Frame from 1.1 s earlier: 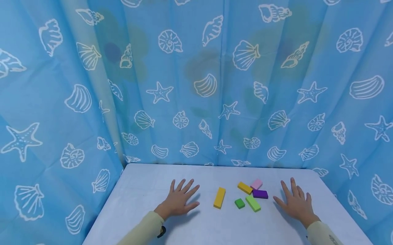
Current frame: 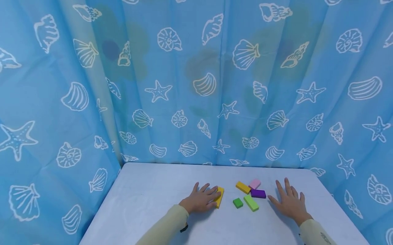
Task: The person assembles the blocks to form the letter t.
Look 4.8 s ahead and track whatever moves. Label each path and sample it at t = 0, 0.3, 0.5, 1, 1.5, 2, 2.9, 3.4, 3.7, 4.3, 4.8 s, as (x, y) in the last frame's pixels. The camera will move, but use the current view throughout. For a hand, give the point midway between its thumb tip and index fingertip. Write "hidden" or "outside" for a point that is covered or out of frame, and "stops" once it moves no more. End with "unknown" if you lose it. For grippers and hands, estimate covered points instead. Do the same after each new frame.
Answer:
long yellow block: (219, 197) (219, 197) (218, 198) (209, 199) (201, 202) stops
short yellow block: (243, 186) (243, 186) (243, 186) (243, 186) (243, 186) (243, 186) (243, 186) (240, 185) (236, 186) (231, 185) (226, 185)
left hand: (222, 195) (223, 197) (222, 197) (212, 199) (205, 201) stops

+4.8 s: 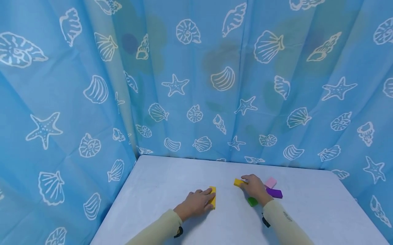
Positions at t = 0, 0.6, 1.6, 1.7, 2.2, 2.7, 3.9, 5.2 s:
short yellow block: (239, 183) (234, 183) (225, 181) (224, 180) (218, 179) (212, 179) (207, 183) (206, 183)
right hand: (243, 180) (240, 181) (231, 178) (230, 178) (224, 177) (218, 177) (214, 180) (214, 180)

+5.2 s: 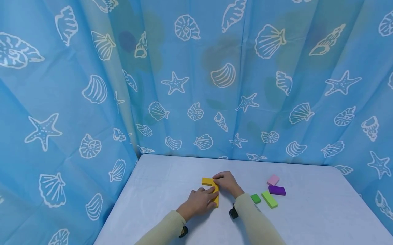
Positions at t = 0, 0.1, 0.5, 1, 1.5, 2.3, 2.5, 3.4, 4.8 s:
right hand: (216, 178) (216, 178) (216, 178) (216, 176) (224, 170) (247, 167) (253, 167) (267, 176) (279, 186)

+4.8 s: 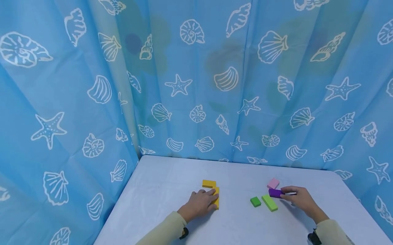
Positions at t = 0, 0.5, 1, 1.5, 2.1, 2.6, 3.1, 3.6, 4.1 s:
purple block: (276, 193) (276, 193) (274, 194) (270, 192) (261, 191) (253, 188) (243, 184) (237, 182) (229, 181)
right hand: (280, 189) (280, 190) (278, 191) (274, 190) (266, 189) (257, 187) (248, 182) (241, 180) (233, 178)

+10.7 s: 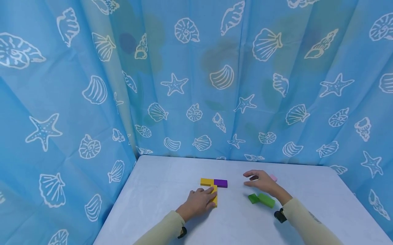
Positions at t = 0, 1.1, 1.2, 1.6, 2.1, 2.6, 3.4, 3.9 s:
pink block: (273, 178) (273, 178) (273, 178) (273, 178) (269, 179) (270, 179) (268, 179) (262, 176)
right hand: (244, 177) (262, 176) (263, 175) (269, 174) (272, 173) (270, 176) (271, 176) (265, 175)

